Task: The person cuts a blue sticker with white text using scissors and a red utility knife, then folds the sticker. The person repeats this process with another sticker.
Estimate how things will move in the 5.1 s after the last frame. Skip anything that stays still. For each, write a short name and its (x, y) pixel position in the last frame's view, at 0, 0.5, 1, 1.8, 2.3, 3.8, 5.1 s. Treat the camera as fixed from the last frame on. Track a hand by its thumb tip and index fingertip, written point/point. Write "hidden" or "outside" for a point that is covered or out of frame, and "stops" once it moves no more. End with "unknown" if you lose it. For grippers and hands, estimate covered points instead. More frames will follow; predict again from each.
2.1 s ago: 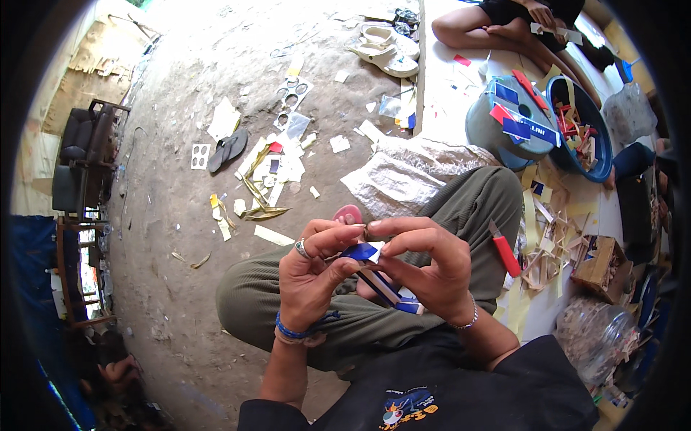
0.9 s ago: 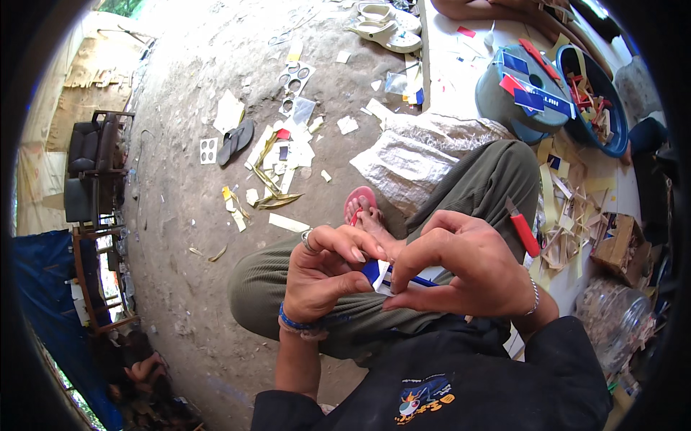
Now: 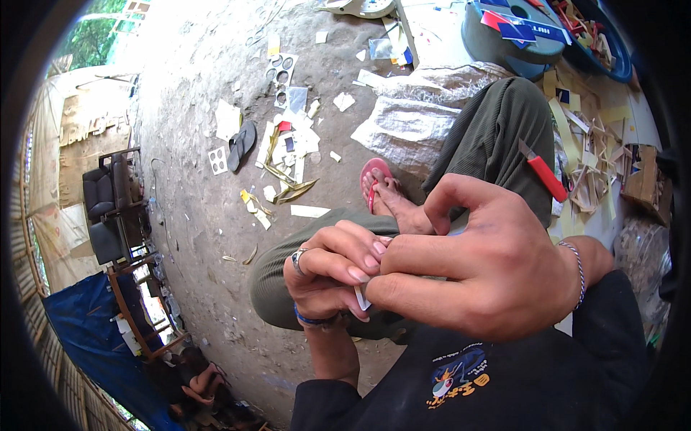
small U-shaped frame with blue lettered sticker: (369, 282) (363, 288) (353, 271) (339, 240) (385, 273) (408, 265) (416, 259)
left hand: (363, 319)/(354, 280) (355, 323)/(349, 284) (356, 292)/(340, 255) (342, 241)/(330, 219) (353, 225)/(347, 204) (387, 225)/(349, 174) (398, 235)/(388, 227)
right hand: (406, 293)/(378, 282) (397, 295)/(376, 283) (388, 271)/(376, 258) (371, 230)/(363, 213) (375, 217)/(369, 200) (404, 199)/(400, 178) (403, 231)/(393, 212)

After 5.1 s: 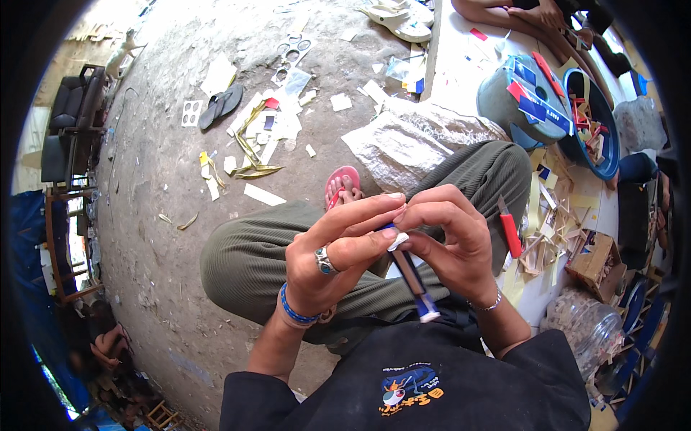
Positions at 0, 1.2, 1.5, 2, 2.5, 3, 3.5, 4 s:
small U-shaped frame with blue lettered sticker: (408, 272) (427, 268) (420, 276) (405, 252) (392, 209) (375, 224) (379, 198) (376, 205)
left hand: (393, 244)/(397, 234) (391, 233)/(389, 197) (388, 239)/(388, 195) (380, 223)/(377, 184) (374, 221)/(371, 193) (388, 233)/(372, 193) (383, 220)/(371, 187) (376, 236)/(364, 193)
right hand: (398, 242)/(400, 221) (406, 206)/(412, 200) (397, 218)/(402, 209) (425, 222)/(432, 205) (414, 226)/(426, 209) (414, 203)/(411, 180) (400, 214)/(403, 198) (402, 223)/(403, 212)

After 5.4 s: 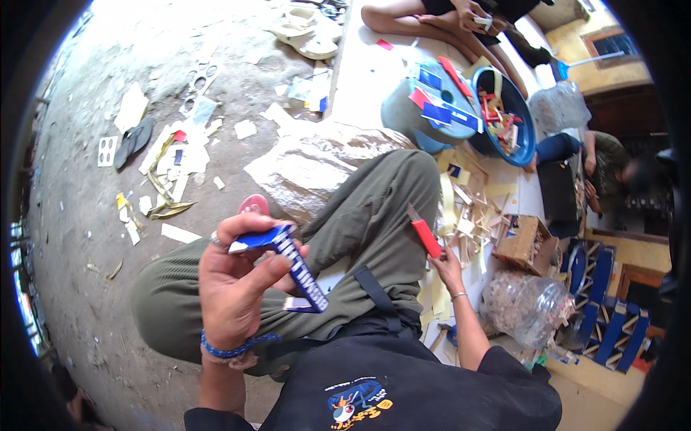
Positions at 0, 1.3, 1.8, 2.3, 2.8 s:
small U-shaped frame with blue lettered sticker: (296, 267) (301, 234) (301, 235) (311, 235) (338, 219)
black-handled scissors: hidden (330, 250) (330, 247) (339, 237) (458, 197)
left hand: (285, 264)/(263, 220) (295, 257)/(269, 212) (292, 254)/(265, 211) (289, 245)/(267, 204) (287, 198)/(294, 168)
right hand: (431, 256)/(437, 251) (341, 286)/(367, 247) (347, 279)/(375, 251) (358, 270)/(378, 248) (452, 211)/(464, 209)

